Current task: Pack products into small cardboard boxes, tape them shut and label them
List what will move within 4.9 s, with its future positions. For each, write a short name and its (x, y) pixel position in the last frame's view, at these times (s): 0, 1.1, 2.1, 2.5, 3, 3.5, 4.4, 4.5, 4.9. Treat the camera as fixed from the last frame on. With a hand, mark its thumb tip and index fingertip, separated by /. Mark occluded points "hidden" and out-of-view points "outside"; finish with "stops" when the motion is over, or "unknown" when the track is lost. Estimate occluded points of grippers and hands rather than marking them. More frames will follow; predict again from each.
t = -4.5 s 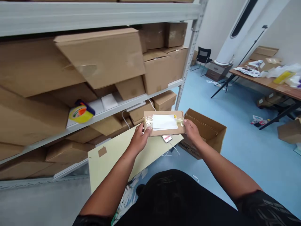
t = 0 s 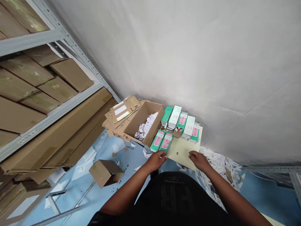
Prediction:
green and pink product box: (175, 116) (174, 113) (200, 151) (239, 200) outside outside outside outside outside
left hand: (167, 157)/(167, 156) (174, 117)/(169, 111) (179, 153)/(187, 143) (225, 201)/(228, 188) outside outside outside outside outside
right hand: (190, 155)/(188, 154) (187, 153)/(186, 154) (202, 146)/(206, 143) outside/(247, 212) outside outside outside outside outside

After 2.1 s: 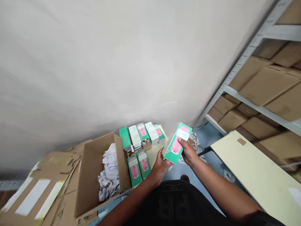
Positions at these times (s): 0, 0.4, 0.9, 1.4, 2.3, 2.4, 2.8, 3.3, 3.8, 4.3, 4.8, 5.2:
green and pink product box: (177, 143) (205, 148) (239, 154) (253, 151) (253, 153) (253, 153) (249, 152) (247, 152) (245, 152) (246, 154) (245, 156) (243, 155)
left hand: (170, 160)/(167, 147) (210, 158)/(205, 149) (262, 158)/(255, 152) (277, 152)/(278, 145) (285, 149)/(284, 143) (284, 148)/(284, 145) (275, 146)/(278, 144) (276, 146)/(280, 143) (268, 138)/(266, 135) (273, 146)/(271, 142) (272, 142)/(274, 142) (270, 142)/(271, 143)
right hand: (178, 139)/(177, 134) (227, 154)/(217, 151) (281, 190)/(275, 191) (286, 181)/(283, 185) (279, 155)/(285, 150) (279, 155)/(284, 148) (275, 152)/(278, 146) (272, 152)/(276, 146) (271, 151)/(276, 148) (275, 148)/(275, 150) (271, 147)/(275, 153) (274, 148)/(272, 151)

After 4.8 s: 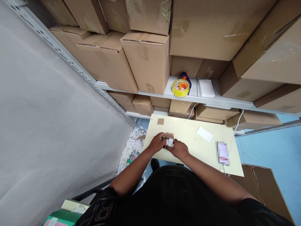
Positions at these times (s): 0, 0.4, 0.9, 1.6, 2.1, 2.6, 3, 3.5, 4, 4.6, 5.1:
white bottle: hidden (167, 143) (171, 144) (165, 136) (198, 149) (210, 155) (188, 152) (167, 155) (165, 155) (167, 162) (178, 142)
left hand: (164, 140)/(166, 136) (161, 143)/(164, 142) (171, 149)/(168, 143) (154, 134)/(153, 125) (195, 150)/(185, 134) (226, 164)/(212, 144) (198, 159)/(189, 145) (176, 166)/(167, 150) (172, 161)/(163, 144) (170, 166)/(172, 146) (160, 143)/(156, 140)
right hand: (166, 146)/(173, 144) (168, 144)/(171, 144) (171, 153)/(171, 139) (179, 152)/(179, 143) (210, 169)/(201, 154) (226, 176)/(209, 163) (197, 173)/(194, 160) (164, 174)/(177, 163) (162, 174)/(171, 165) (171, 148)/(173, 131) (184, 133)/(190, 124)

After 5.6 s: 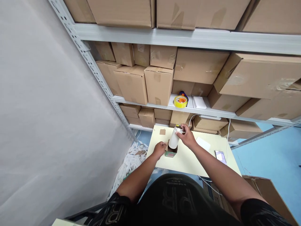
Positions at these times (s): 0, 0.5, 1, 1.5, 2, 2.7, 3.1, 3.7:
white bottle: (175, 137) (176, 141) (175, 147) (175, 148) hidden hidden hidden hidden
left hand: (167, 143)/(165, 147) (168, 145)/(166, 148) (170, 145)/(168, 148) (170, 146)/(170, 147) (172, 148)/(171, 138) (171, 151)/(173, 147) (172, 151)/(174, 148) (173, 155)/(170, 144)
right hand: (176, 132)/(180, 125) (178, 135)/(182, 128) (176, 151)/(176, 141) (181, 153)/(181, 143) (179, 154)/(176, 148) (179, 152)/(179, 150) (179, 150)/(179, 150) (177, 157)/(177, 149)

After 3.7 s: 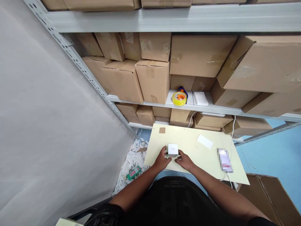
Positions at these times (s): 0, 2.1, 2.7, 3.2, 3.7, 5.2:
green and pink product box: (173, 151) (160, 129) stops
yellow tape roll in dispenser: (180, 97) (180, 97) (180, 97) (180, 98) (188, 106) (209, 159)
left hand: (171, 158)/(168, 147) (170, 163)/(169, 161) (197, 171)/(194, 168) (187, 183)/(186, 182) (166, 183)/(166, 181) outside/(169, 224)
right hand: (176, 160)/(176, 151) (195, 164)/(194, 163) (223, 155)/(219, 150) (190, 94)/(195, 96) (198, 110)/(199, 109) (200, 191)/(199, 186)

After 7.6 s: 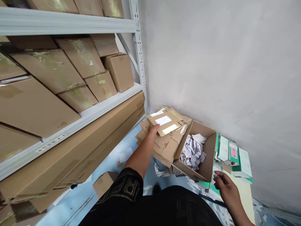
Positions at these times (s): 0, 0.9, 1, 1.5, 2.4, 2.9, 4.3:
foldable cardboard box with white labels: (164, 121) (221, 166) (236, 174) outside hidden hidden hidden
left hand: (161, 122)/(157, 123) (197, 157)/(194, 148) (212, 161)/(206, 147) outside outside outside unknown
right hand: (214, 174)/(213, 174) (261, 192)/(258, 184) (281, 210)/(278, 202) outside unknown

